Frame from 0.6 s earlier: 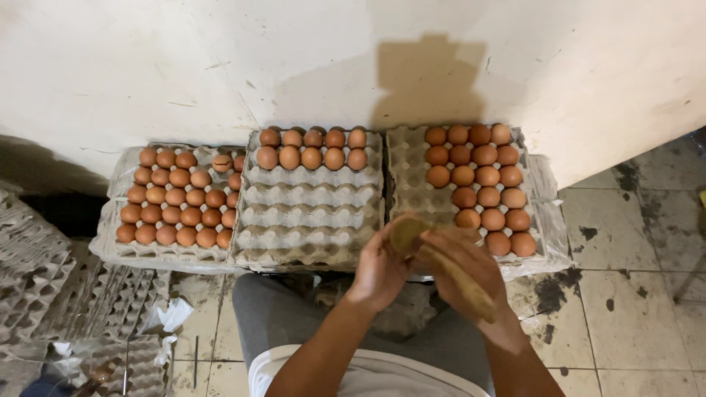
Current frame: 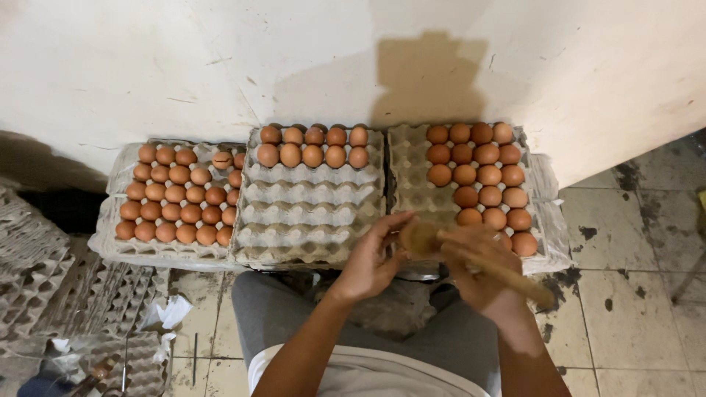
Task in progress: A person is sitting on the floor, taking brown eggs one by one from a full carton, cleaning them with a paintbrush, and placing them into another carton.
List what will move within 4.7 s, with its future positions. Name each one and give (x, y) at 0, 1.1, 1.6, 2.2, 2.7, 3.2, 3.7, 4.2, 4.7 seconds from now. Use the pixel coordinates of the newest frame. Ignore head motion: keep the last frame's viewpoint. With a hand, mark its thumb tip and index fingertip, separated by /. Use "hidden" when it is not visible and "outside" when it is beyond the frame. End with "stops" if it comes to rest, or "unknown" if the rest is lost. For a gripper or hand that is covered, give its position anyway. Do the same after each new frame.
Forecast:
wooden-handled paintbrush: (477, 262) (483, 255) (485, 257) (417, 285) (401, 289) (440, 262) (438, 265) (437, 266) (475, 277)
brown egg: (410, 236) (405, 231) (406, 231) (357, 185) (358, 175) stops
brown egg: (439, 175) (439, 175) (439, 175) (439, 175) (439, 175) (439, 175) (431, 174) (424, 173) (379, 208)
left hand: (413, 254)/(410, 208) (404, 238)/(405, 208) (399, 234)/(400, 222) (364, 201)/(350, 172) (362, 183)/(359, 165) (379, 181)/(368, 156) (436, 181)/(445, 169) (432, 184)/(425, 158) (370, 212)/(370, 190)
right hand: (434, 245)/(443, 235) (443, 239)/(443, 231) (451, 242)/(453, 226) (413, 275)/(394, 258) (409, 286)/(382, 268) (431, 256)/(426, 238) (427, 260)/(424, 242) (427, 258)/(422, 244) (429, 258)/(434, 237)

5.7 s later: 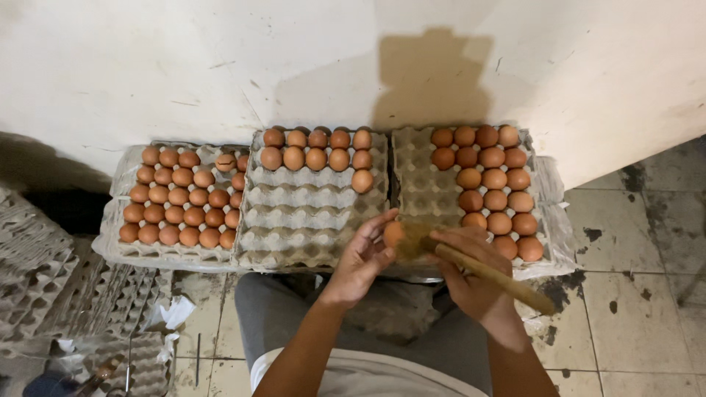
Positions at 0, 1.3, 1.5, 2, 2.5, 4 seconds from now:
wooden-handled paintbrush: (474, 268) (452, 272) (443, 271) (433, 284) (444, 268) (477, 272)
left hand: (393, 248)/(394, 214) (378, 233)/(398, 210) (373, 231)/(404, 210) (378, 229)/(406, 215) (381, 231)/(405, 214) (411, 252)/(411, 207)
right hand: (433, 254)/(435, 236) (424, 261)/(418, 240) (424, 261)/(409, 243) (407, 277)/(401, 264) (426, 259)/(420, 240) (440, 261)/(430, 249)

